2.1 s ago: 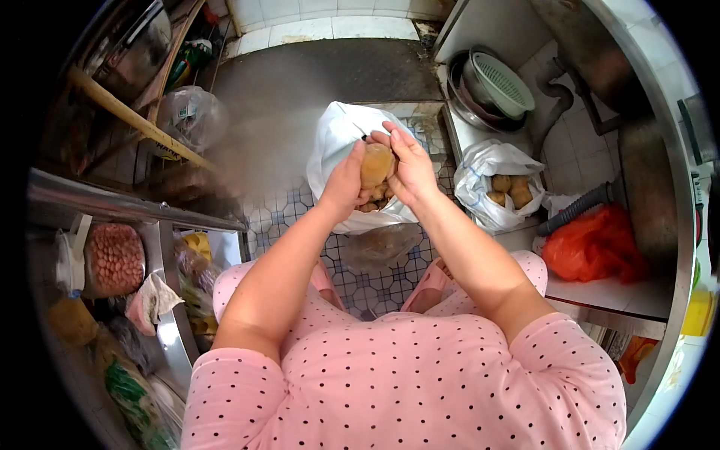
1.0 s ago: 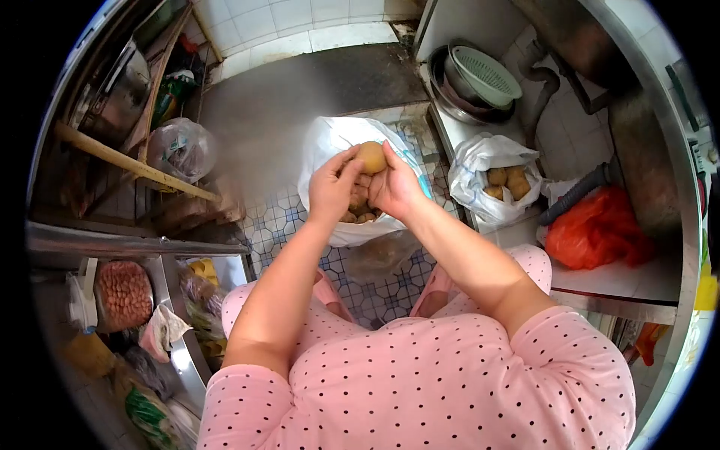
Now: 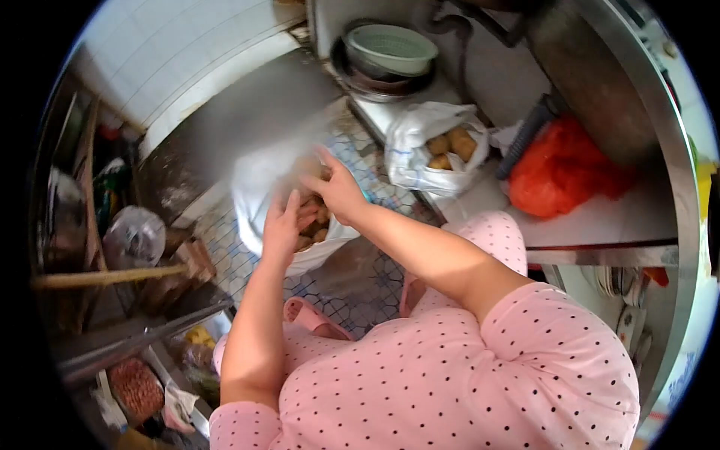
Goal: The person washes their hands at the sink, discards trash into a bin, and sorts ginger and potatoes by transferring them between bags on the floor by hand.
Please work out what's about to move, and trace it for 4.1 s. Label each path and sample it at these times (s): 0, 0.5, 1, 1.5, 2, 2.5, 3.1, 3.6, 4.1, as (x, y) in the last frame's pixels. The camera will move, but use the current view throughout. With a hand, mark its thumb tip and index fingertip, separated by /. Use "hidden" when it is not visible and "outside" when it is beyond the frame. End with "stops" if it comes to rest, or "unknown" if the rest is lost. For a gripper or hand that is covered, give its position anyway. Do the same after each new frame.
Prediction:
rounded brown potato: (308, 171) (437, 148) (418, 159) hidden hidden hidden hidden hidden hidden
oblong tan potato: hidden hidden hidden hidden (277, 214) (275, 212) (282, 220) (268, 217) (259, 214)
left hand: (296, 192)/(296, 182) (322, 199)/(320, 191) (269, 206)/(268, 200) (256, 228)/(254, 222) (275, 237)/(258, 220) (278, 231)/(259, 210) (289, 224)/(267, 210) (278, 222)/(255, 210) (267, 218)/(246, 210)
right hand: (302, 179)/(312, 148) (427, 157)/(446, 143) (406, 150)/(407, 142) (297, 225)/(291, 221) (286, 225)/(277, 199) (273, 190)/(265, 192) (277, 191)/(271, 203) (340, 193)/(326, 171) (338, 192)/(327, 184)

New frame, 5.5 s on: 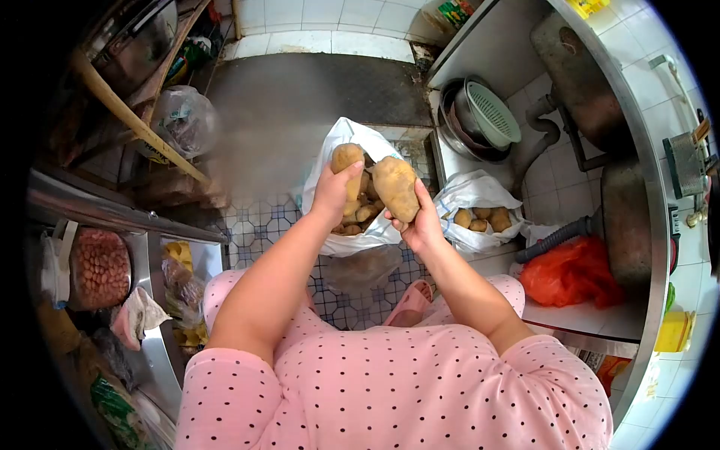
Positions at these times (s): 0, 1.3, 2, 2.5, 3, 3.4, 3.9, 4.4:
oblong tan potato: (348, 166) (484, 212) (493, 205) hidden hidden hidden hidden hidden
large yellow-brown potato: (396, 188) (547, 196) (547, 196) (547, 196) (547, 196) (547, 196) hidden hidden
small white woven sack: (479, 211) (482, 210) (493, 207) (512, 199) (512, 188) (518, 184) (510, 191) (519, 182)
left hand: (359, 161)/(352, 158) (492, 207)/(486, 209) (496, 233)/(499, 202) (496, 157)/(494, 151) (475, 141)/(473, 142) (483, 144)/(483, 141) (488, 194)/(468, 157) (485, 178)/(484, 152)
right hand: (418, 180)/(397, 183) (504, 233)/(513, 236) (501, 215)/(509, 217) (536, 216)/(538, 216) (542, 212)/(544, 213) (553, 205)/(555, 211) (510, 215)/(518, 212) (543, 198)/(531, 193)

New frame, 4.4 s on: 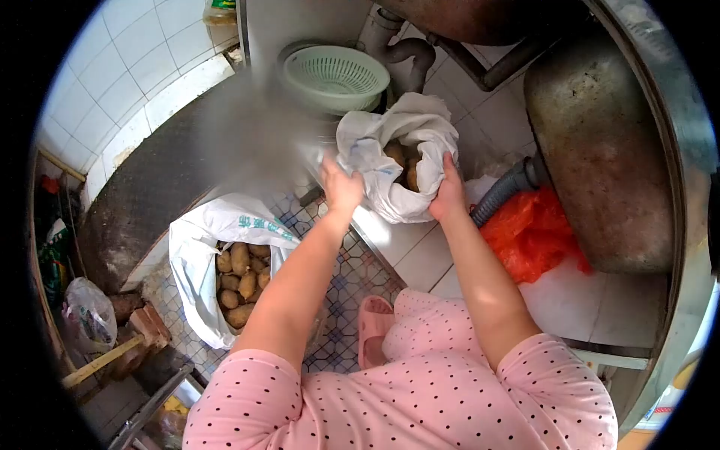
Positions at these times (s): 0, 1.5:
small white woven sack: (397, 157) (323, 220)
left hand: (356, 171)/(334, 143) (214, 341)/(197, 314)
right hand: (448, 153)/(430, 150) (283, 284)/(280, 271)

